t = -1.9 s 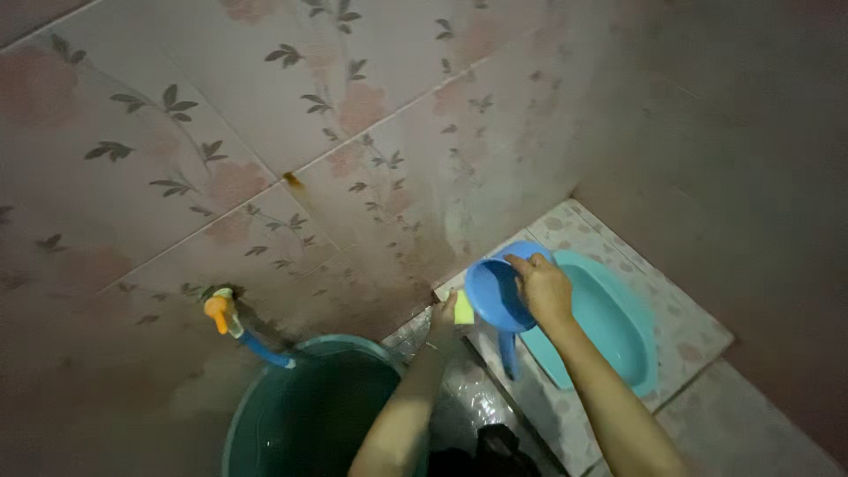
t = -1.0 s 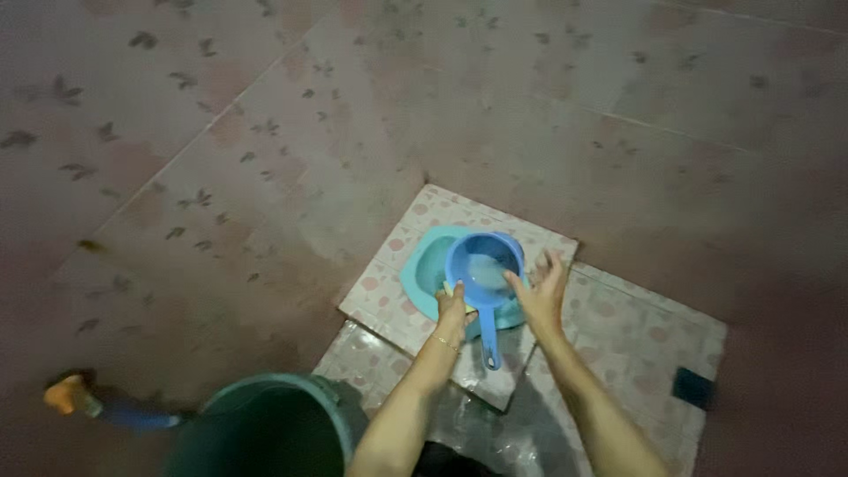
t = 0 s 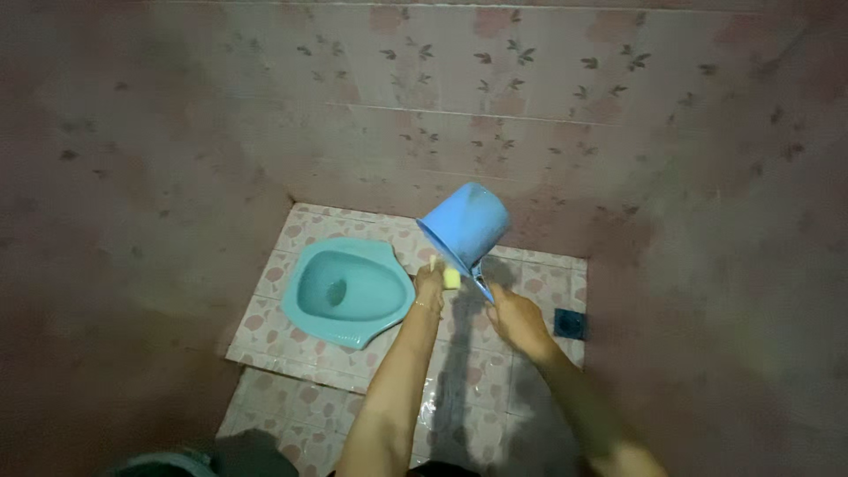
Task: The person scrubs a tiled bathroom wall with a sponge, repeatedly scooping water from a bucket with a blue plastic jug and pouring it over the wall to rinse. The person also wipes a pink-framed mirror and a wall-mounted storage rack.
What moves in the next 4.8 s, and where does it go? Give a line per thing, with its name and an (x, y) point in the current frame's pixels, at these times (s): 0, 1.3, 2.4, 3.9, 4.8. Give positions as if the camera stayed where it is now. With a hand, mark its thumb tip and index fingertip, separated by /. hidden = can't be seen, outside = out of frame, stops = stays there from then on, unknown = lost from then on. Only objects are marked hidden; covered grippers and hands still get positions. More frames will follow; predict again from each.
blue plastic jug: (465, 225) (481, 230) (287, 419) outside outside
yellow and green sponge: (450, 277) hidden (395, 461) outside outside
left hand: (442, 259)/(444, 267) (438, 266)/(446, 279) (405, 447)/(397, 447) outside outside
right hand: (490, 309)/(492, 293) (500, 317)/(500, 288) (352, 438)/(339, 417) outside outside

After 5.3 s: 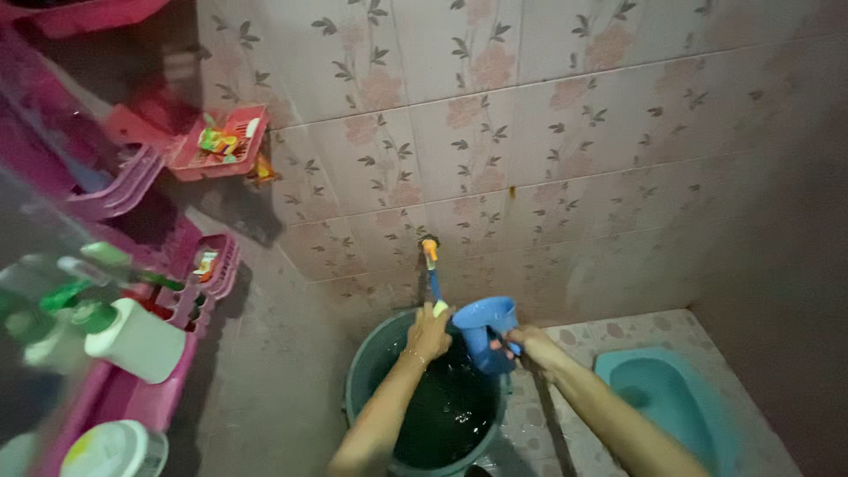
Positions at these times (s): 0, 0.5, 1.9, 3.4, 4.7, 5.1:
blue plastic jug: (486, 333) (530, 282) (486, 175) (559, 27) (315, 80) (318, 99)
yellow and green sponge: (439, 309) (493, 264) (433, 128) (484, 118) (342, 178) (345, 190)
left hand: (446, 340)/(453, 309) (507, 287)/(502, 277) (442, 144)/(444, 135) (471, 131)/(471, 117) (345, 177)/(337, 155) (346, 183)/(333, 161)
right hand: (507, 333)/(495, 346) (563, 278)/(549, 293) (518, 130)/(518, 133) outside (364, 31)/(359, 53) (373, 73)/(355, 84)

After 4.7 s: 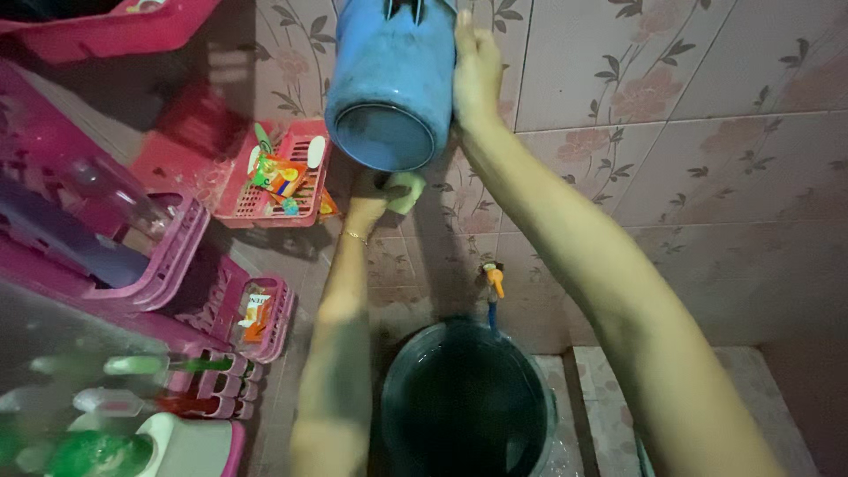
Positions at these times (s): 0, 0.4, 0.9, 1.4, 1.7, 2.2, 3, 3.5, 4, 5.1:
blue plastic jug: (391, 82) (389, 103) (396, 129) (432, 213) (471, 287) (472, 372) (497, 405) (499, 431) (493, 433) (641, 315)
yellow and green sponge: (404, 191) (405, 202) (405, 214) (412, 271) (417, 303) (432, 396) (440, 453) (438, 455) (449, 450) hidden
left hand: (408, 192)/(400, 162) (407, 194)/(392, 166) (403, 190)/(397, 171) (410, 211)/(420, 208) (420, 259)/(438, 274) (442, 367)/(442, 375) (447, 427)/(441, 437) (449, 434)/(440, 440) (467, 454)/(448, 442) (592, 315)/(591, 319)
right hand: (466, 17)/(451, 45) (466, 72)/(439, 84) (464, 116)/(442, 118) (477, 169)/(470, 179) (487, 236)/(488, 238) (498, 361)/(502, 369) (499, 440)/(494, 432) (504, 463)/(504, 458) (505, 449)/(509, 450) (735, 377)/(683, 352)

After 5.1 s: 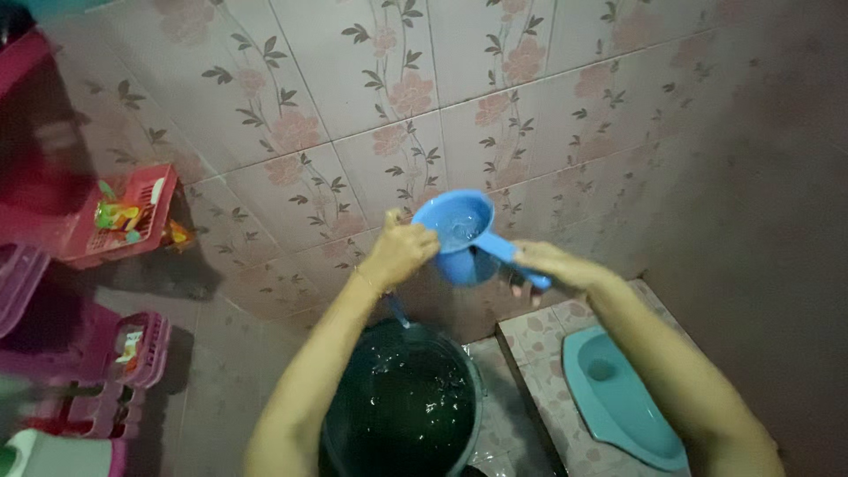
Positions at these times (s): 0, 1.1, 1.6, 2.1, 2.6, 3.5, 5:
blue plastic jug: (458, 236) (436, 147) (385, 80) (385, 71) (427, 72) (553, 114) (565, 190)
yellow and green sponge: hidden hidden (334, 109) (362, 136) (391, 141) (483, 181) (491, 217)
left hand: (429, 248)/(430, 252) (397, 132)/(393, 126) (363, 126)/(333, 87) (357, 139)/(352, 136) (392, 150)/(386, 140) (491, 191)/(493, 167) (504, 200)/(489, 192)
right hand: (518, 256)/(498, 256) (447, 119)/(459, 100) (387, 16)/(401, 2) outside outside (533, 39)/(552, 25) (558, 148)/(585, 127)

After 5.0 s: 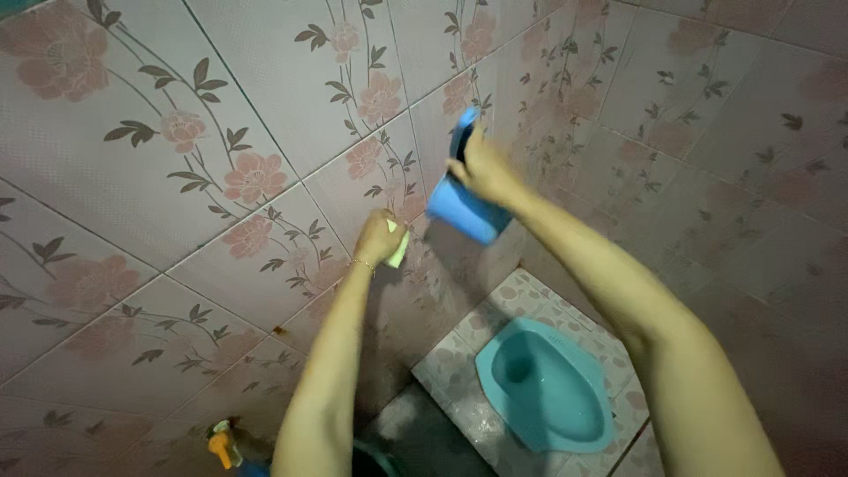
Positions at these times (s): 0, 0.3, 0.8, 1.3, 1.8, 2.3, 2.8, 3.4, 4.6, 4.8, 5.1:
blue plastic jug: (469, 208) (466, 241) (496, 101) (471, 139) (390, 245) (333, 354) outside (363, 473) outside outside outside
yellow and green sponge: (398, 245) (401, 248) (390, 256) (378, 279) (354, 316) (305, 408) outside outside outside outside outside
left hand: (407, 224)/(389, 216) (418, 232)/(394, 228) (406, 245)/(382, 238) (394, 267)/(372, 263) (367, 302)/(348, 302) (316, 389)/(303, 391) outside outside outside outside outside
right hand: (451, 163)/(476, 135) (442, 180)/(464, 155) (410, 106)/(409, 96) (412, 144)/(424, 114) (377, 195)/(394, 180) (323, 318)/(326, 304) (313, 467)/(303, 450) outside outside outside outside

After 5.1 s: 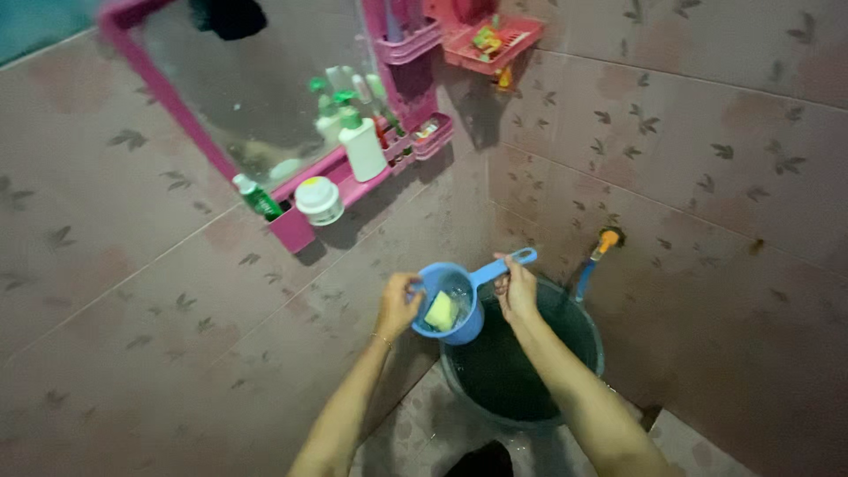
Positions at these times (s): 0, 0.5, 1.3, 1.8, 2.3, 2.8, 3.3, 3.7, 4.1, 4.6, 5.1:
blue plastic jug: (445, 305) (414, 303) (376, 298) (362, 281) (350, 284) (344, 271) (360, 254) (369, 259) (359, 243) stops
yellow and green sponge: (441, 311) (414, 313) (374, 313) (361, 299) (350, 288) (327, 276) (343, 245) (344, 233) (315, 159) (239, 105) (226, 134)
left hand: (421, 292)/(417, 278) (363, 298)/(396, 304) (335, 302)/(356, 299) (315, 280)/(343, 284) (303, 277)/(328, 278) (293, 261)/(325, 263) (311, 242)/(342, 248) (319, 243)/(343, 249) (305, 225)/(342, 233) (307, 222)/(337, 225) (312, 225)/(345, 233)
right hand: (508, 258)/(495, 256) (469, 234)/(451, 236) (369, 304)/(355, 297) (376, 300)/(368, 289) (361, 303)/(343, 282) (339, 280)/(310, 267) (350, 255)/(336, 236) (334, 245)/(339, 227) (320, 164)/(305, 127) (243, 125)/(254, 95) (242, 154)/(220, 128)

